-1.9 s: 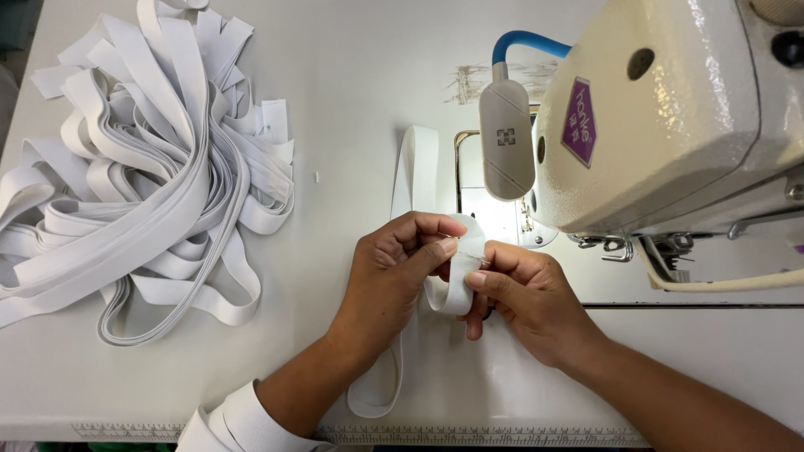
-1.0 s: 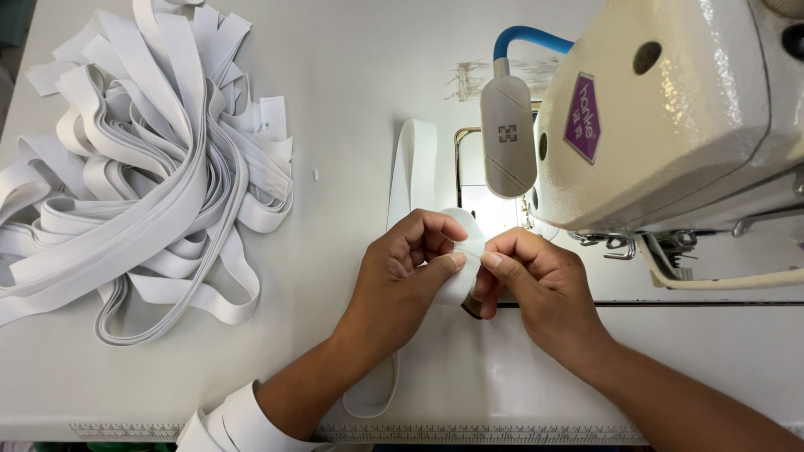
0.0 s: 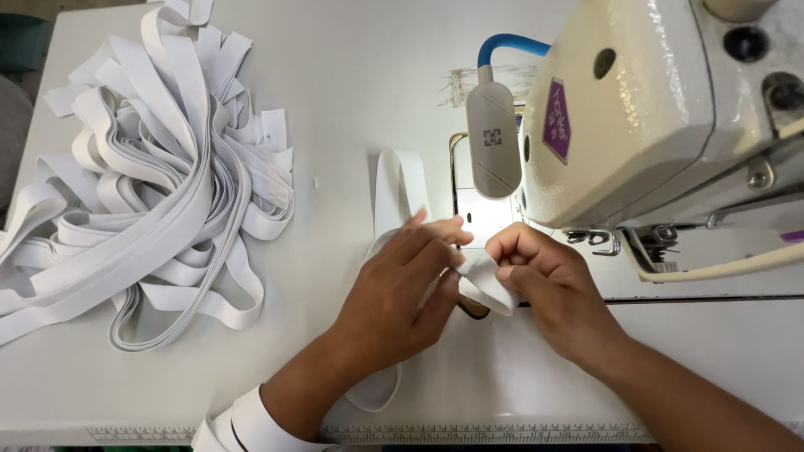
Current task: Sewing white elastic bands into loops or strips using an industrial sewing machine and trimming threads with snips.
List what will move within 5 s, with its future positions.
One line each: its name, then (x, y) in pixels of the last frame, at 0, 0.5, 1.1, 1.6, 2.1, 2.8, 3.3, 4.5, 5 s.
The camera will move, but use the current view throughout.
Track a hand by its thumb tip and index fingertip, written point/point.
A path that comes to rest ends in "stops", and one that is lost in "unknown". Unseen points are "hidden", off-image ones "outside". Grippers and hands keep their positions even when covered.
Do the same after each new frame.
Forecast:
white elastic band loop: (433, 251) (454, 258) (469, 388) outside (555, 336) (510, 252) (511, 258) (514, 273) (527, 286)
left hand: (449, 269)/(456, 271) (465, 285)/(471, 272) (444, 406)/(444, 392) outside (534, 326)/(542, 336) (502, 245)/(508, 264) (500, 241)/(513, 262) (492, 260)/(509, 282) (509, 272)/(517, 284)
right hand: (503, 273)/(490, 271) (501, 279)/(492, 284) (498, 403)/(504, 406) (621, 448)/(615, 451) (567, 316)/(558, 320) (529, 250)/(530, 243) (529, 276)/(523, 264) (543, 264)/(527, 278) (498, 296)/(517, 283)

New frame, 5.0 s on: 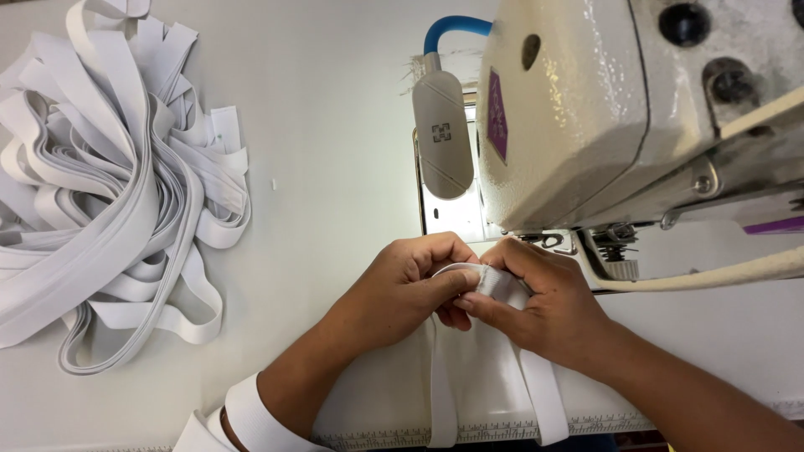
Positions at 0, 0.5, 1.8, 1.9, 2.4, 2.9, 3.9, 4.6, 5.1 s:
white elastic band loop: (492, 286) (484, 276) (486, 277) (486, 277) (502, 304) outside (481, 383) (454, 338) (465, 370)
black thread snips: outside outside outside outside outside outside outside (724, 308) (600, 311)
left hand: (472, 273)/(482, 285) (467, 260)/(488, 279) (474, 273)/(478, 288) (473, 270)/(474, 289) (448, 269)/(446, 275) (548, 424)/(571, 410) (470, 277)/(476, 266) (446, 251)/(438, 225) (485, 294)/(471, 262)
right hand: (463, 297)/(483, 282) (489, 271)/(483, 282) (500, 271)/(498, 294) (496, 277)/(496, 297) (502, 284)/(504, 283) (602, 450)/outside unknown

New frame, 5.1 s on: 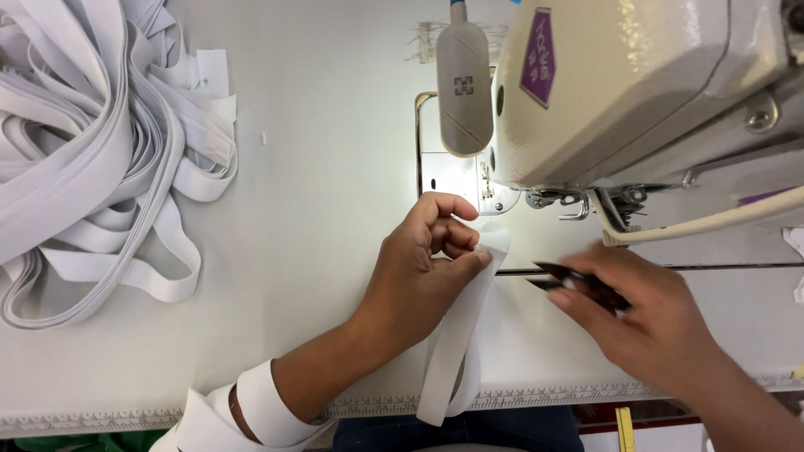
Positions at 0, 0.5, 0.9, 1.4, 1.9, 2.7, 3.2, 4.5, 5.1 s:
white elastic band loop: (461, 326) (464, 334) (467, 334) (471, 330) (472, 318) (471, 321) (467, 306) (478, 318) (481, 310)
black thread snips: (580, 284) (539, 273) (533, 276) (536, 277) (535, 255) (518, 271) (526, 245) (523, 274) (558, 263)
left hand: (485, 254)/(473, 223) (496, 270)/(493, 238) (503, 272)/(496, 242) (500, 271)/(497, 239) (493, 258)/(502, 245) (499, 265)/(503, 250) (467, 234)/(478, 217) (489, 250)/(502, 237) (483, 249)/(499, 233)
right hand: (558, 295)/(557, 278) (525, 282)/(521, 274) (526, 275)/(528, 298) (524, 277)/(530, 296) (547, 257)/(539, 287) (531, 267)/(541, 301) (516, 257)/(530, 222) (536, 260)/(515, 249) (539, 242)/(538, 259)

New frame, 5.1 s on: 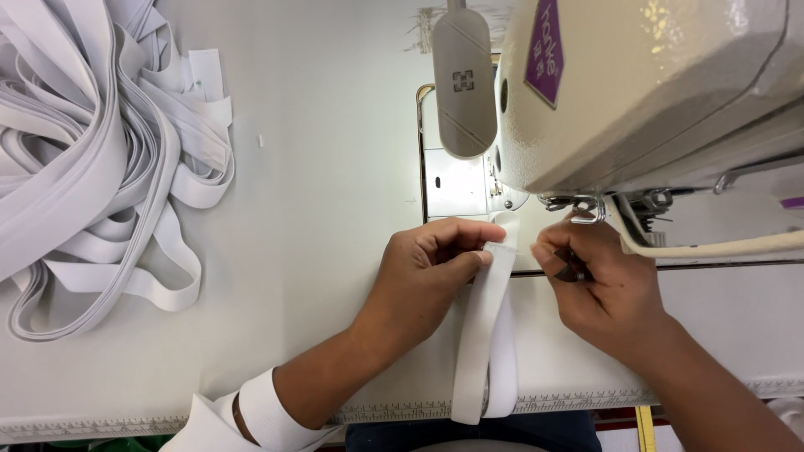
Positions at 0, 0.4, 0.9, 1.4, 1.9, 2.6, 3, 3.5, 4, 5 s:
white elastic band loop: (485, 320) (492, 330) (486, 314) (487, 313) (487, 314) (487, 319) (488, 322) (489, 321) (489, 324) (508, 377)
black thread snips: (569, 264) (539, 253) (536, 252) (531, 250) (530, 250) (522, 255) (524, 254) (545, 255) (528, 258) (543, 317)
left hand: (486, 255)/(503, 238) (497, 269)/(503, 246) (478, 241)/(488, 228) (480, 245)/(489, 229) (479, 245)/(488, 229) (483, 250)/(492, 228) (487, 254)/(501, 232) (489, 255)/(501, 230) (490, 260)/(505, 231) (489, 365)/(504, 363)
right hand: (546, 247)/(545, 265) (510, 252)/(518, 257) (524, 257)/(546, 246) (521, 254)/(544, 246) (521, 252)/(544, 242) (523, 260)/(532, 253) (524, 259)/(530, 255) (536, 266)/(535, 251) (526, 265)/(536, 262) (515, 353)/(502, 348)

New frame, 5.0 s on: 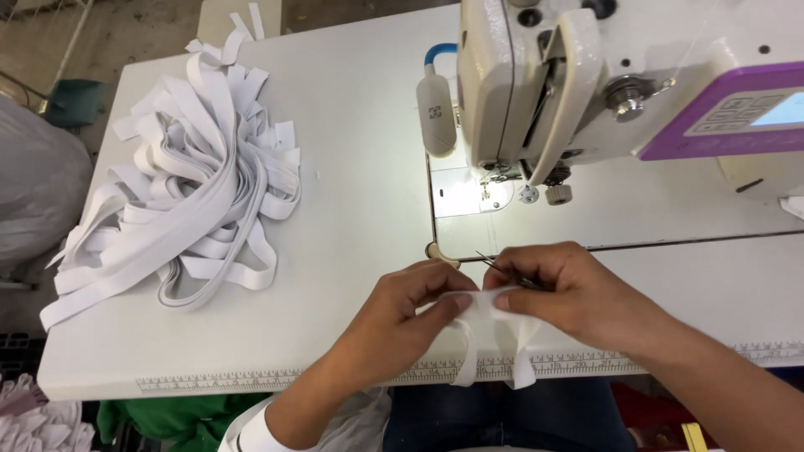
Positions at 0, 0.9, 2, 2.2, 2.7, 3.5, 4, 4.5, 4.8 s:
white elastic band loop: (485, 311) (466, 235) (467, 237) (467, 236) (456, 252) (458, 250) (463, 242) stops
black thread snips: (513, 272) (497, 230) (488, 232) (491, 233) (503, 235) (502, 238) (526, 233) (512, 237) (512, 236)
left hand: (464, 292)/(475, 292) (457, 225)/(468, 236) (453, 223)/(459, 233) (453, 222)/(461, 232) (456, 220)/(458, 232) (459, 227)/(464, 235) (462, 228)/(459, 234) (465, 226)/(461, 235) (457, 224)/(462, 237)
right hand: (494, 301)/(485, 299) (485, 230)/(478, 243) (479, 234)/(503, 234) (486, 237)/(506, 231) (472, 230)/(472, 231) (476, 233)/(477, 241) (495, 231)/(492, 230) (479, 236)/(488, 252) (480, 236)/(492, 253)

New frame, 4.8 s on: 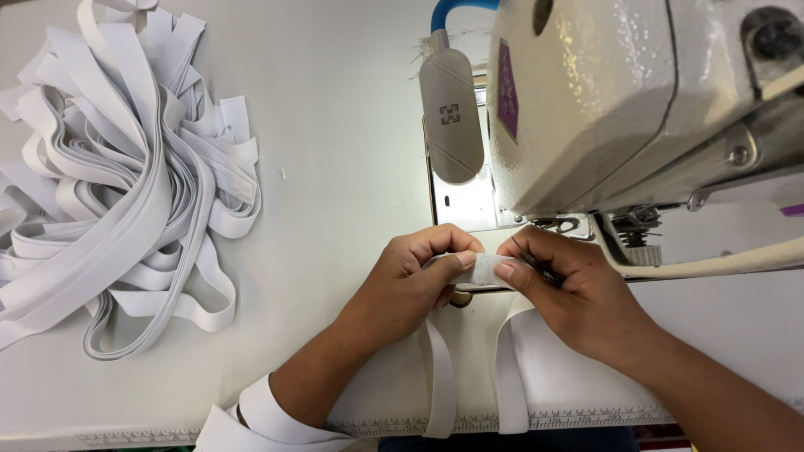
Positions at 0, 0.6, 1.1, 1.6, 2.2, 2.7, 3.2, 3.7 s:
white elastic band loop: (486, 274) (483, 280) (490, 284) (490, 272) (501, 272) (489, 267) (491, 287) outside
black thread snips: (543, 267) (531, 293) (523, 309) (552, 270) (553, 249) (548, 246) (560, 274) outside
left hand: (473, 254)/(480, 272) (476, 258)/(474, 277) (481, 262)/(481, 281) (471, 250)/(476, 264) (497, 283)/(477, 283) (469, 262)/(475, 273) (463, 281)/(480, 287) outside
right hand: (501, 265)/(515, 286) (505, 264)/(496, 269) (516, 268)/(508, 280) (510, 277)/(505, 260) (526, 258)/(512, 265) (520, 254)/(505, 259) (518, 272)/(510, 277) outside

